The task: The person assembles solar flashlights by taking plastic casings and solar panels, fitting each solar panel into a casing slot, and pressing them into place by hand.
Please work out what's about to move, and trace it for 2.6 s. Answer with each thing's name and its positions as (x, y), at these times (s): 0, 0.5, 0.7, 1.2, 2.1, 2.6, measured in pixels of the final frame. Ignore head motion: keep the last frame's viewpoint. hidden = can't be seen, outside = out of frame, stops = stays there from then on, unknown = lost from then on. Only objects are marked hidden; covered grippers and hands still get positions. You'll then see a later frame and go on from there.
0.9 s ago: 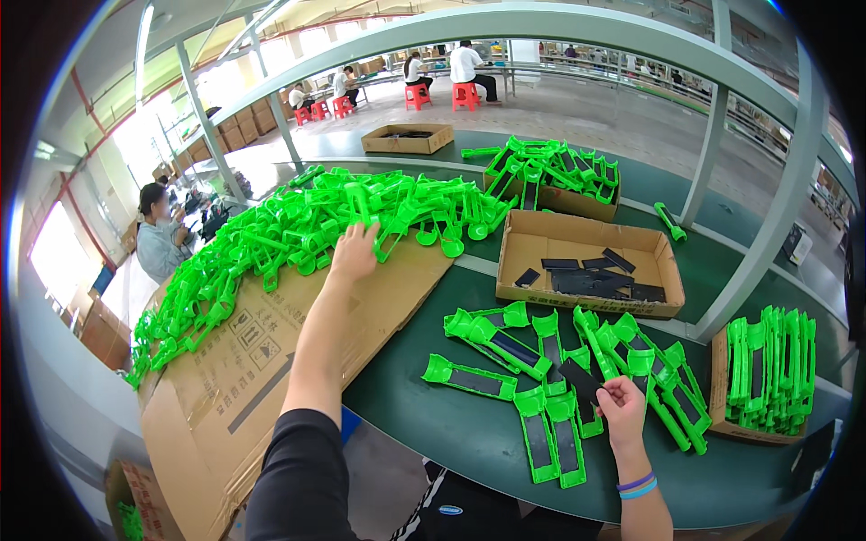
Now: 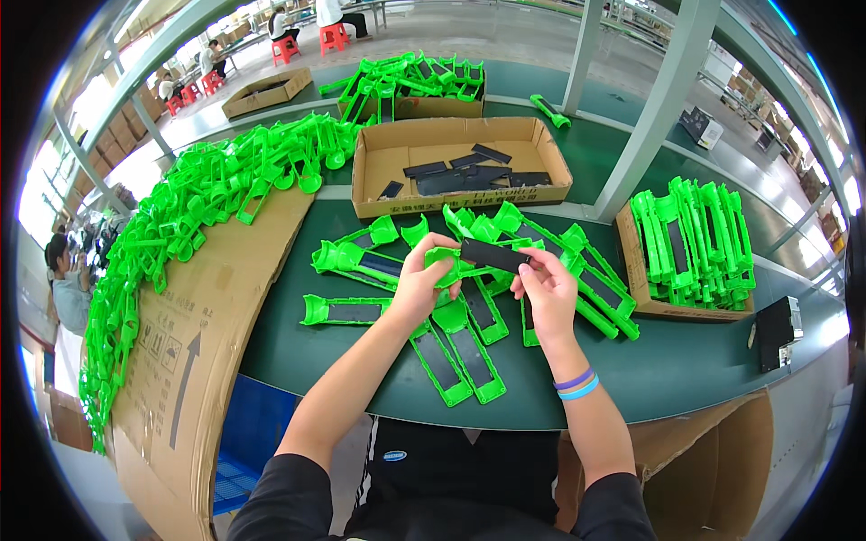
black rectangular solar panel: (494, 256) (497, 261) (496, 264) (504, 260) (490, 270) (486, 272)

